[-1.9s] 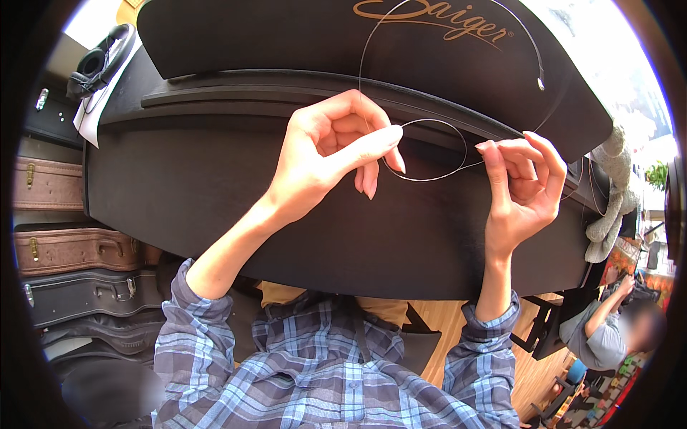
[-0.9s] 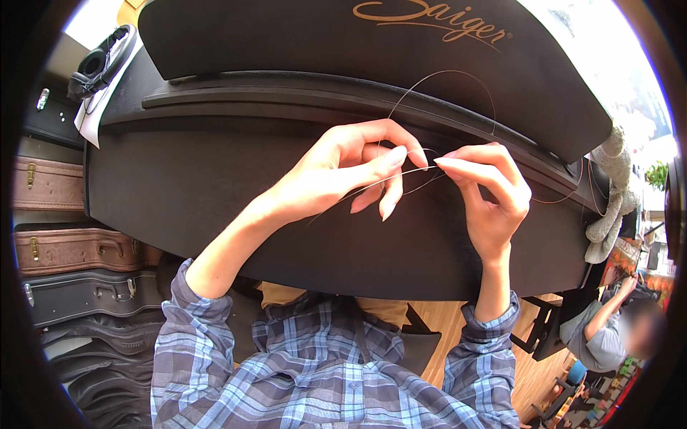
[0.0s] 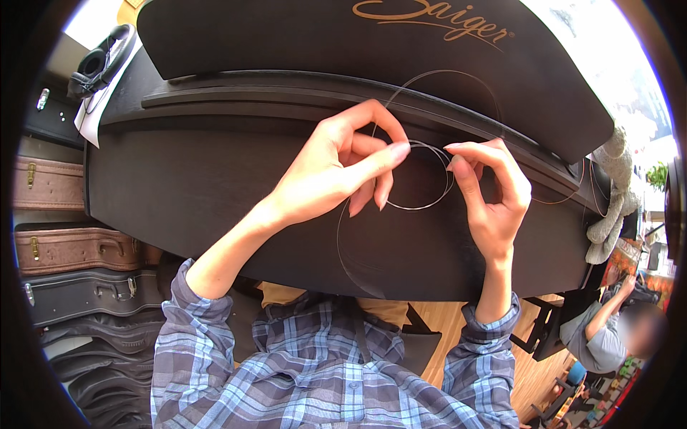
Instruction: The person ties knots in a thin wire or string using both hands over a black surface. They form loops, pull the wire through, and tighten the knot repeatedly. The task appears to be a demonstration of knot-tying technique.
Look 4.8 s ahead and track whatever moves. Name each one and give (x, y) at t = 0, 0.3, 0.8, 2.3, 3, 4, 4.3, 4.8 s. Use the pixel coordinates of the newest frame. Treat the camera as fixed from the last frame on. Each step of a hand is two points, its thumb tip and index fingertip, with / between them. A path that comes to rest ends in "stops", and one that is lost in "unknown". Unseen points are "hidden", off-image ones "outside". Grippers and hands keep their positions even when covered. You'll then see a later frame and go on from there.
thin silver guitar string: (419, 208) (421, 206) (426, 224) (415, 211) (420, 217) (432, 167) (416, 223) (423, 217)
left hand: (405, 152)/(398, 150) (407, 158)/(401, 151) (416, 180)/(403, 177) (408, 149)/(396, 158) (405, 164)/(386, 190) (418, 201)/(405, 179) (419, 198)/(420, 181) (420, 179)/(420, 176)
right hand: (450, 163)/(451, 146) (452, 157)/(455, 140) (429, 178)/(429, 163) (467, 156)/(465, 134) (526, 152)/(497, 146) (468, 150)/(451, 135) (425, 193)/(426, 178) (434, 167)/(432, 152)

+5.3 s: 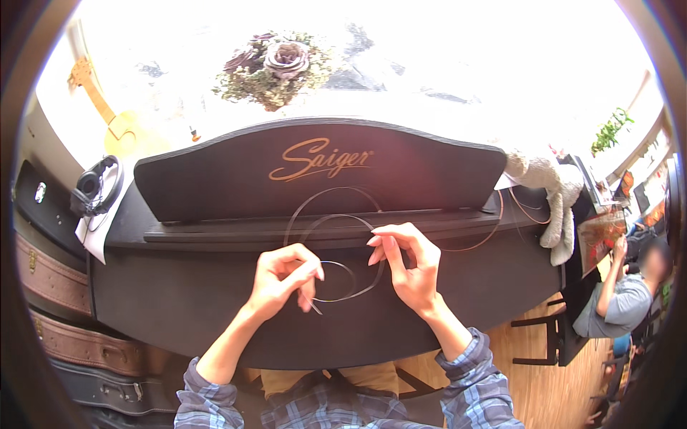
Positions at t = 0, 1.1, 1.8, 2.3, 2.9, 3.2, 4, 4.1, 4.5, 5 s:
thin silver guitar string: (337, 300) (340, 283) (349, 266) (345, 276) (352, 264) (368, 293) (355, 289) (354, 286) (332, 284) (338, 279)
left hand: (313, 265)/(318, 275) (303, 234)/(307, 260) (347, 287)/(336, 281) (331, 278)/(332, 278) (344, 287)/(343, 284) (347, 278)/(340, 277) (329, 270)/(329, 277) (328, 270)/(323, 280) (280, 233)/(277, 263) (285, 237)/(296, 255)
right hand: (384, 238)/(375, 230) (412, 225)/(390, 236) (357, 270)/(356, 263) (355, 278)/(344, 266) (354, 271)/(354, 262) (373, 247)/(378, 244) (371, 250)/(375, 228) (370, 249)/(376, 227) (385, 238)/(383, 227) (432, 228)/(430, 208)

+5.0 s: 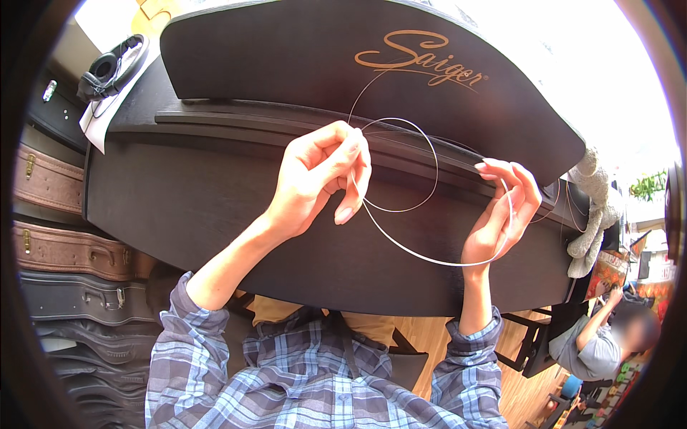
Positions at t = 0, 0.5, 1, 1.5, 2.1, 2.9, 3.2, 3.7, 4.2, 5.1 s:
thin silver guitar string: (399, 211) (411, 251) (414, 227) (394, 168) (424, 177) (431, 225) (387, 264) (408, 205) (356, 310) (477, 228)
left hand: (352, 139)/(358, 167) (379, 161)/(379, 176) (357, 138)/(358, 162) (358, 140)/(359, 163) (354, 137)/(350, 165) (342, 151)/(341, 167) (380, 159)/(388, 187) (394, 196)/(377, 221) (406, 205)/(379, 225) (399, 209)/(390, 225)
right hand: (513, 189)/(516, 167) (433, 195)/(447, 179) (453, 184)/(474, 175) (459, 183)/(482, 179) (521, 187)/(502, 191) (554, 193)/(534, 188) (436, 184)/(436, 183) (423, 198)/(433, 174) (418, 240)/(405, 210) (537, 262)/(524, 272)

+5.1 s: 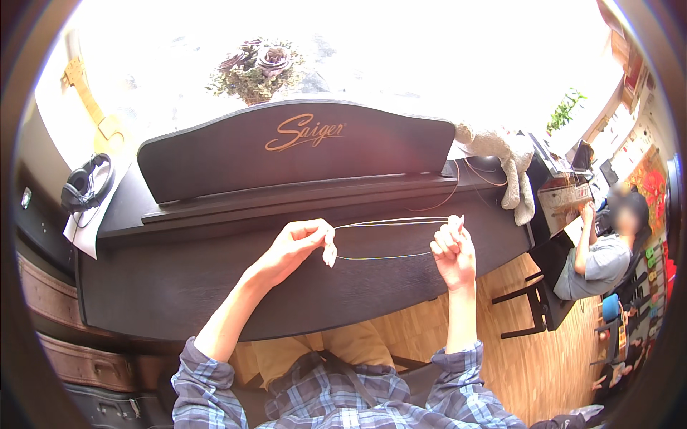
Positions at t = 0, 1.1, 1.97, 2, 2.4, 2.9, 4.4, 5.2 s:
thin silver guitar string: (389, 223) (331, 210) (355, 224) (327, 226) (371, 197) (437, 250) (326, 253) (346, 209)
left hand: (324, 231)/(325, 246) (254, 191)/(273, 199) (192, 196)/(209, 196) (189, 196)/(207, 194) (185, 193)/(200, 190) (253, 191)/(260, 195) (321, 238)/(320, 227) (306, 215)/(305, 211)
right hand: (458, 224)/(455, 238) (394, 155)/(383, 171) (466, 154)/(468, 152) (469, 155)/(471, 153) (492, 158)/(493, 159) (450, 151)/(464, 146) (341, 244)/(335, 236) (378, 191)/(379, 187)

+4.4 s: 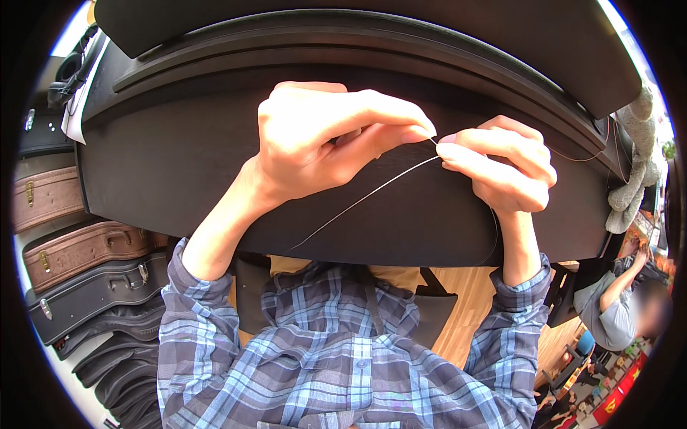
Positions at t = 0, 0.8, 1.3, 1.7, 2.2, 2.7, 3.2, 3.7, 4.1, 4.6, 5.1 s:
thin silver guitar string: (413, 168) (478, 103) (502, 84) (522, 86) (518, 90) (576, 110) (575, 79) (515, 76) (493, 172) (394, 238) (419, 226)
left hand: (415, 137)/(422, 118) (401, 84)/(400, 74) (404, 98)/(401, 91) (407, 102)/(402, 92) (398, 100)/(399, 95) (359, 69)/(362, 63) (354, 73)/(354, 73) (386, 102)/(390, 68) (411, 139)/(405, 142) (386, 65)/(368, 86) (402, 66)/(384, 77)
right hand: (443, 156)/(441, 144) (533, 99)/(537, 95) (577, 101)/(576, 91) (599, 103)/(594, 93) (612, 115)/(614, 106) (635, 142)/(639, 135) (626, 133)/(624, 128) (547, 107)/(549, 116) (460, 124)/(472, 122) (462, 100)/(473, 112) (473, 90)/(478, 96)

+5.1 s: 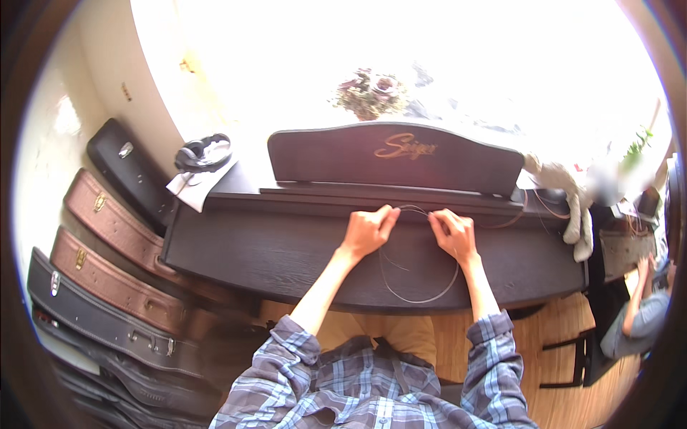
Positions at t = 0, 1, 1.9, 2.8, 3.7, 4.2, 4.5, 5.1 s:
thin silver guitar string: (416, 301) (397, 307) (480, 224) (515, 209) (541, 201) (546, 206) (533, 215) hidden
gray plush teddy bear: (567, 184) (567, 184) (567, 184) (567, 184) (550, 174) (540, 177) (547, 162) (552, 162)
left hand: (395, 212)/(388, 220) (382, 217)/(375, 227) (435, 216)/(444, 242) (467, 198)/(473, 217) (554, 225)/(553, 235) (542, 210)/(540, 213) (523, 194)/(519, 200) (526, 187)/(515, 166)
right hand: (432, 217)/(434, 219) (416, 228)/(419, 226) (513, 231)/(499, 245) (559, 238)/(535, 253) (551, 196)/(558, 161) (543, 197)/(549, 164) (554, 181)/(559, 157) (558, 178)/(561, 157)

